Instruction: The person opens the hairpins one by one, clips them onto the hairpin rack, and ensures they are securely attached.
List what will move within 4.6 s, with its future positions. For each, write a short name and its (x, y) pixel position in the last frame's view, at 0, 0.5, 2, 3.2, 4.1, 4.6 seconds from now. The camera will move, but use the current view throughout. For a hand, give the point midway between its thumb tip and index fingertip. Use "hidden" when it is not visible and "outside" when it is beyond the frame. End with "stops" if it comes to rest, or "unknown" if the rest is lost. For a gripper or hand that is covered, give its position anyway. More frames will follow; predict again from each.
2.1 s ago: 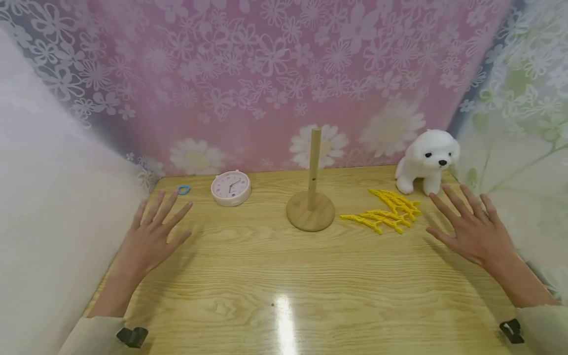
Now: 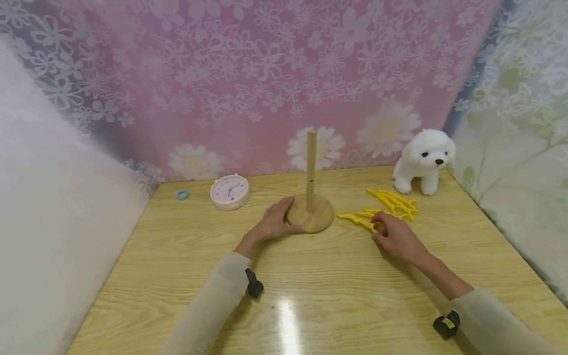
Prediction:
yellow hairpin: (359, 221) (359, 210) (319, 203) (313, 204) stops
right hand: (376, 227) (376, 211) (336, 202) (329, 203) (329, 205) (333, 203)

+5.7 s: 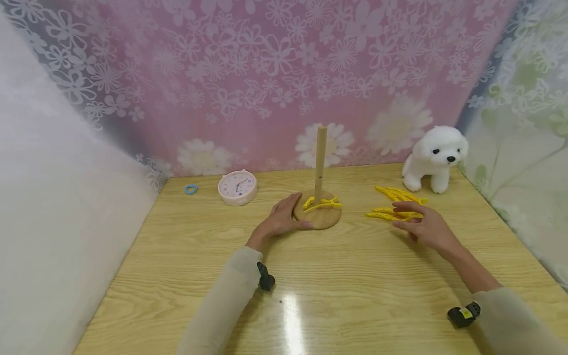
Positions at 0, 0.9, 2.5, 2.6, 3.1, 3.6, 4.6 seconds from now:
yellow hairpin: (384, 216) (385, 224) (359, 199) (356, 198) (341, 191) (327, 191) (320, 197)
right hand: (398, 214) (403, 228) (381, 201) (378, 200) (361, 190) (346, 188) (338, 194)

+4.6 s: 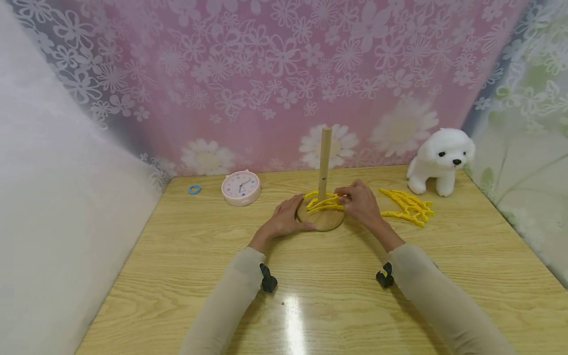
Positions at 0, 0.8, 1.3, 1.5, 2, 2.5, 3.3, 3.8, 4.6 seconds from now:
yellow hairpin: (404, 217) (404, 217) (404, 217) (404, 217) (404, 217) (404, 217) (394, 217) (396, 222) (380, 199)
right hand: (342, 195) (341, 198) (342, 197) (346, 196) (374, 204) (407, 210) (412, 223) (412, 225) (396, 198)

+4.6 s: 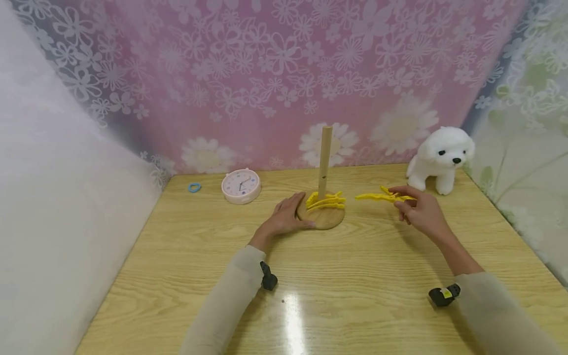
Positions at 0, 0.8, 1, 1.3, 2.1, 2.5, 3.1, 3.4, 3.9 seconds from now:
yellow hairpin: (381, 197) (349, 189) (346, 187) (339, 189) (329, 190) (326, 191) stops
right hand: (396, 197) (370, 189) (365, 187) (357, 186) (348, 186) (345, 187) stops

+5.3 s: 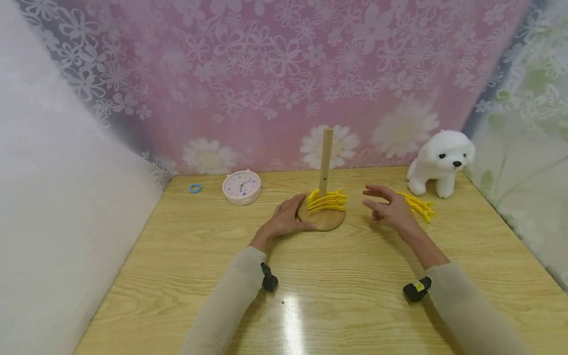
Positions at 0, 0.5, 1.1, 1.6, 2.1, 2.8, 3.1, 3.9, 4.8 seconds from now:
yellow hairpin: (397, 201) (397, 201) (397, 202) (391, 206) (391, 210) (386, 193) (374, 187) (343, 185) (327, 186)
right hand: (370, 192) (400, 200) (408, 209) (406, 212) (408, 210) (400, 195) (388, 189) (359, 183) (346, 183)

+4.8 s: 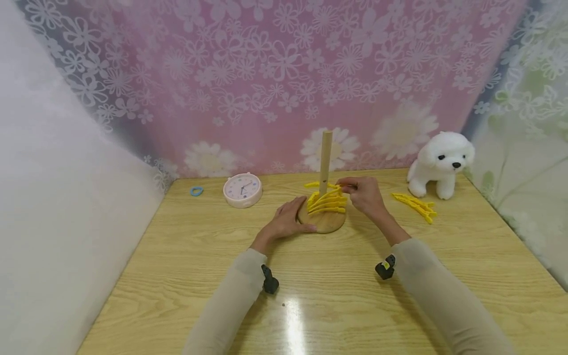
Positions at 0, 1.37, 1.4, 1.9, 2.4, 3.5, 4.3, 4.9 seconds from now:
yellow hairpin: (415, 207) (415, 207) (415, 207) (415, 207) (415, 207) (414, 205) (408, 218) (407, 219)
right hand: (346, 185) (343, 191) (342, 191) (342, 189) (359, 183) (425, 208) (430, 212) (423, 224)

